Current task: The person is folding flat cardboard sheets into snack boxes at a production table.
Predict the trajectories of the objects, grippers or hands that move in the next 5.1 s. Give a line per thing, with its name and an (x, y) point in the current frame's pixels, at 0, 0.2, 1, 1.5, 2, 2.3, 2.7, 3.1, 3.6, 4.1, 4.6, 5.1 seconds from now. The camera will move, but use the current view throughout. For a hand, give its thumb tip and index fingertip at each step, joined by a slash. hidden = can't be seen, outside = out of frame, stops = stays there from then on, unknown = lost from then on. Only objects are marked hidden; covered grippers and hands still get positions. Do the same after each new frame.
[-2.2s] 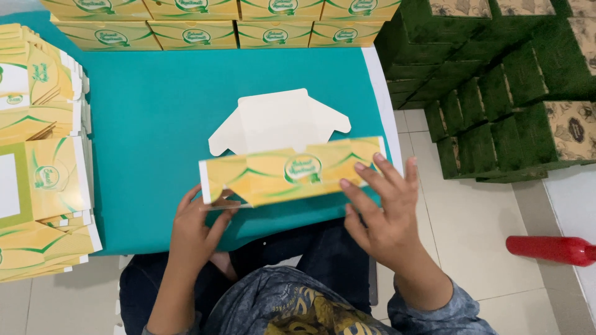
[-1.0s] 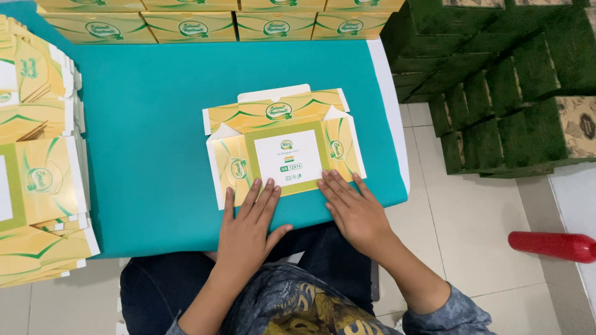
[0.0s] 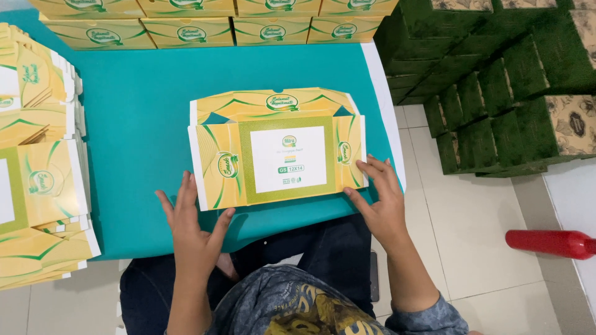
yellow and white cardboard snack box: (284, 154) (282, 156) (275, 140) (273, 140) (274, 141) (274, 142) (283, 130) (305, 98) (279, 139) (278, 137) stops
left hand: (231, 210)/(194, 177) (227, 205)/(187, 175) (294, 217)/(286, 182) (299, 226)/(281, 180) (299, 232)/(288, 183) (297, 233)/(287, 185) (301, 250)/(290, 191) (256, 223)/(248, 197) (183, 207)/(199, 193) (184, 171)/(164, 159) (190, 172)/(180, 172) (206, 190)/(209, 179)
right hand: (348, 189)/(359, 163) (346, 194)/(360, 165) (331, 160)/(352, 136) (290, 215)/(282, 192) (332, 204)/(330, 185) (340, 134)/(351, 114) (347, 117)/(347, 99) (339, 151)/(328, 140) (263, 213)/(258, 191) (240, 211)/(233, 186) (209, 207)/(205, 190) (212, 208)/(208, 192)

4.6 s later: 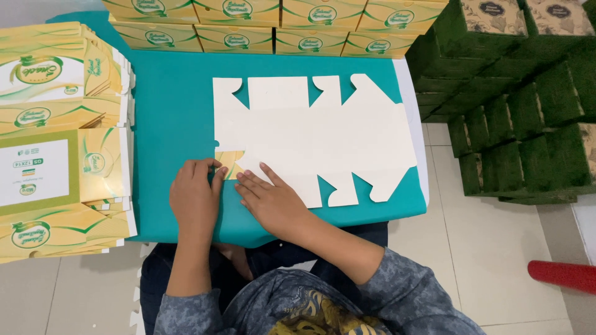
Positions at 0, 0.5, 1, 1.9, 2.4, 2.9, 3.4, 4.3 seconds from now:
yellow and white cardboard snack box: (311, 140) (312, 140) (311, 140) (311, 138) (312, 136) (311, 137) (304, 141) (294, 141)
left hand: (224, 168)/(215, 167) (238, 187)/(242, 176) (239, 196)/(245, 179) (255, 195)/(257, 175) (256, 195)/(257, 175) (268, 194)/(269, 172) (311, 195)/(310, 170) (304, 201)/(308, 178)
right hand: (240, 202)/(237, 186) (243, 203)/(239, 189) (316, 194)/(306, 181) (301, 167)/(298, 144) (296, 190)/(282, 176) (319, 187)/(310, 172) (351, 197)/(342, 174) (328, 174)/(332, 167)

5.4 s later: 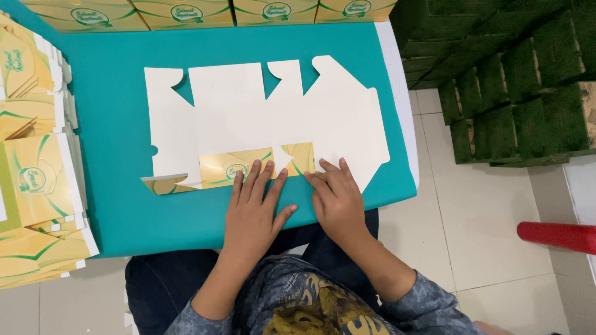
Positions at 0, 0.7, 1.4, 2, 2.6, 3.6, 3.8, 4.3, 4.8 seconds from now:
yellow and white cardboard snack box: (268, 128) (268, 131) (266, 130) (267, 129) (268, 131) (296, 134) stops
left hand: (299, 204)/(287, 170) (328, 202)/(315, 168) (336, 207)/(325, 165) (334, 203)/(325, 168) (332, 206)/(326, 170) (279, 264)/(271, 240) (272, 243)/(270, 241) stops
right hand: (316, 183)/(306, 174) (333, 198)/(315, 183) (360, 158)/(367, 152) (336, 184)/(330, 167) (397, 161)/(381, 145) (289, 238)/(279, 234) (286, 235)/(286, 234) (289, 246)/(274, 232) (335, 232)/(320, 218)

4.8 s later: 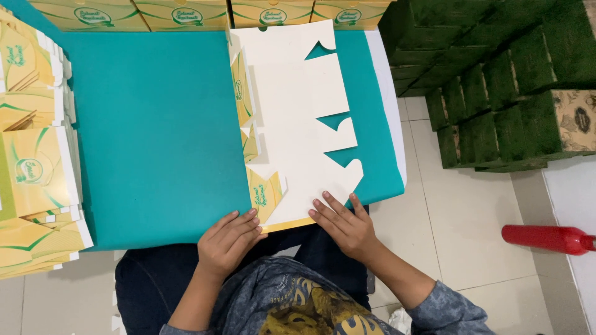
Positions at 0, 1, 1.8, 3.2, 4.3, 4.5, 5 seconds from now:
left hand: (267, 234)/(260, 231) (184, 164)/(182, 149) (187, 160)/(183, 145) (238, 170)/(236, 155) (257, 175)/(258, 158) (257, 175)/(257, 158) (288, 179)/(287, 156)
right hand: (326, 224)/(311, 211) (247, 195)/(241, 185) (217, 175)/(213, 147) (287, 163)/(284, 160) (267, 163)/(263, 153) (271, 166)/(273, 155) (285, 165)/(286, 160)

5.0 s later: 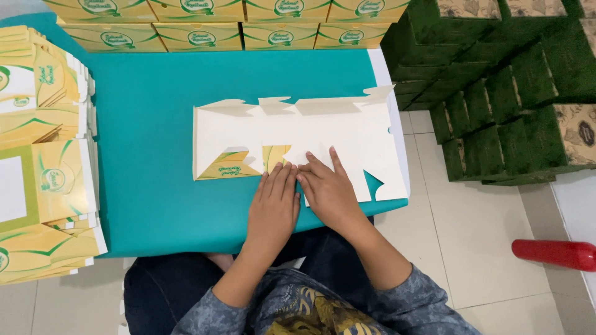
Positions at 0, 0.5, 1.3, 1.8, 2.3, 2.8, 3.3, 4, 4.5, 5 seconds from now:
yellow and white cardboard snack box: (295, 142) (295, 140) (292, 138) (292, 138) (293, 138) (294, 136) (294, 135) (293, 134) (294, 134) (287, 133)
left hand: (297, 191)/(296, 168) (303, 194)/(298, 168) (316, 193)/(307, 167) (320, 195)/(305, 167) (330, 199)/(314, 168) (375, 199)/(363, 163) (377, 200)/(366, 163) (382, 204)/(367, 164) (371, 189)/(364, 171) (332, 151)/(333, 142)
right hand: (294, 177)/(295, 172) (337, 216)/(334, 171) (342, 152)/(337, 144) (355, 171)/(348, 168) (362, 173)/(355, 169) (408, 180)/(392, 168) (395, 159)/(399, 154) (372, 175)/(376, 155) (389, 171)/(402, 145) (358, 161)/(363, 154)

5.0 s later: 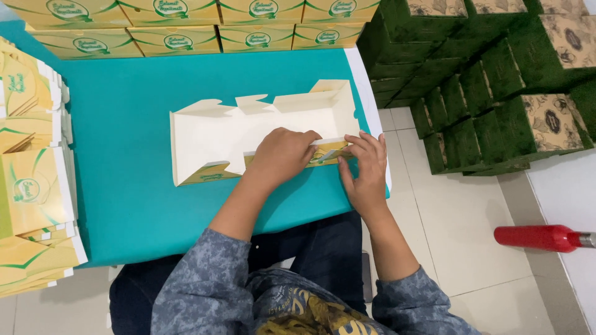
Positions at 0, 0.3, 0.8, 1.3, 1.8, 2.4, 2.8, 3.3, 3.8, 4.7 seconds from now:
yellow and white cardboard snack box: (268, 133) (266, 133) (265, 132) (263, 133) (266, 134) (257, 137) (258, 131) (265, 131) (282, 129) (277, 122)
left hand: (312, 148)/(314, 140) (313, 148)/(315, 142) (317, 151)/(313, 149) (318, 155)/(317, 150) (257, 180)/(245, 160) (262, 172)/(260, 172) (276, 160)/(274, 163) (287, 162)/(290, 162) (275, 170)/(275, 166) (252, 186)/(259, 163)
right hand: (339, 157)/(343, 150) (347, 147)/(350, 143) (342, 146)/(337, 147) (343, 154)/(340, 147) (347, 152)/(336, 144) (335, 163)/(321, 155) (329, 164)/(316, 156) (328, 164)/(315, 156) (348, 118)/(347, 100) (293, 165)/(292, 158)

